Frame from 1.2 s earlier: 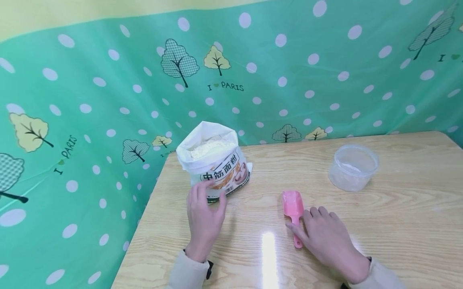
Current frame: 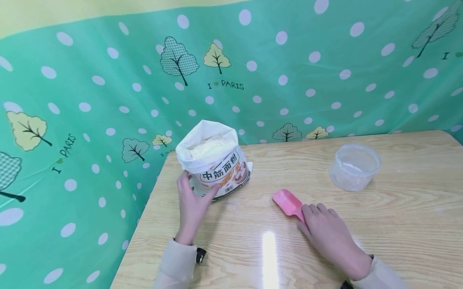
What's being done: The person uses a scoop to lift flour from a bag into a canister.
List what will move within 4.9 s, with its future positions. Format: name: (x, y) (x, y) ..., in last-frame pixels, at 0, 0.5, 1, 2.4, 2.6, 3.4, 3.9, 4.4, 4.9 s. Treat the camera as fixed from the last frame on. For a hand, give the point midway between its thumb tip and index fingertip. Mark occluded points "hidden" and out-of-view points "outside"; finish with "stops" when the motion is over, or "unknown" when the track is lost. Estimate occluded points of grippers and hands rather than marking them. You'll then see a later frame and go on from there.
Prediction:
pink plastic scoop: (292, 206) (292, 205) (293, 202) (291, 173) (291, 168) (283, 148) (277, 142) (263, 137) (245, 133)
right hand: (301, 223) (303, 216) (304, 209) (304, 177) (305, 171) (298, 149) (291, 142) (276, 136) (256, 130)

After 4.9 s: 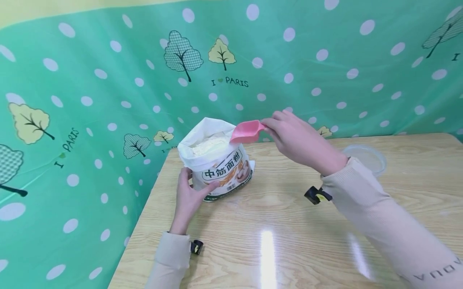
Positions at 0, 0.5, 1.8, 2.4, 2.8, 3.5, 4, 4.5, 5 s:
pink plastic scoop: (250, 131) (238, 131) (231, 141) (230, 143) (222, 148) (216, 144) (212, 145) (213, 145) (214, 141)
right hand: (261, 128) (248, 127) (241, 134) (235, 135) (225, 143) (219, 148) (213, 148) (215, 146) (217, 138)

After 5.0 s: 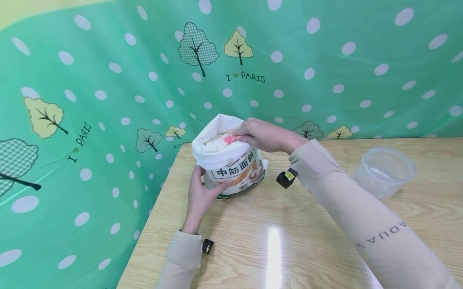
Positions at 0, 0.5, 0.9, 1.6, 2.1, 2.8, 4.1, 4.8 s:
pink plastic scoop: (229, 140) (232, 138) (233, 136) (235, 134) (236, 135) (239, 133) (251, 129) (265, 127)
right hand: (231, 137) (238, 134) (242, 131) (243, 131) (241, 135) (247, 129) (266, 125) (280, 124)

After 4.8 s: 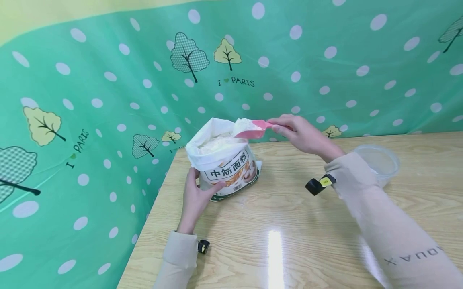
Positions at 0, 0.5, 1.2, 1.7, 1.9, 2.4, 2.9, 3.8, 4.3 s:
pink plastic scoop: (254, 128) (264, 129) (282, 129) (293, 129) (297, 129) (310, 130) (321, 131) (343, 137) (356, 137)
right hand: (268, 125) (278, 127) (297, 128) (310, 129) (314, 129) (329, 129) (341, 131) (365, 139) (381, 139)

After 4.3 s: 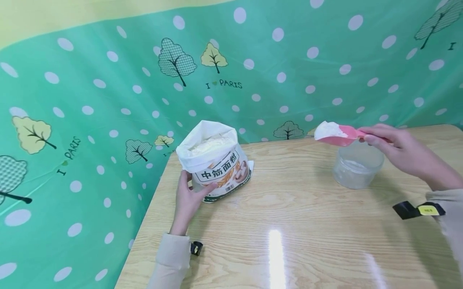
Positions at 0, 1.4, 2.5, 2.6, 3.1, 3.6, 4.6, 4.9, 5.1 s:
pink plastic scoop: (340, 134) (375, 140) (380, 148) (379, 148) (379, 150) (376, 150) stops
right hand: (363, 135) (402, 137) (406, 142) (405, 142) (403, 143) (399, 146) (393, 146) stops

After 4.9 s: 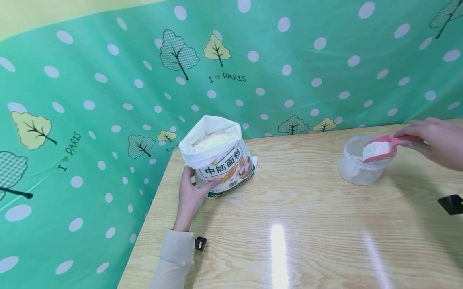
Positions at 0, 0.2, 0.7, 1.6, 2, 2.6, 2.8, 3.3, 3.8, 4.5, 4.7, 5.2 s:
pink plastic scoop: (383, 148) (383, 148) (381, 146) (382, 151) (378, 146) (375, 134) (369, 130) (335, 129) (305, 128) (275, 127) (266, 125) (256, 120)
right hand: (402, 141) (400, 141) (397, 139) (403, 143) (399, 139) (400, 123) (394, 119) (357, 122) (324, 123) (288, 123) (279, 122) (268, 115)

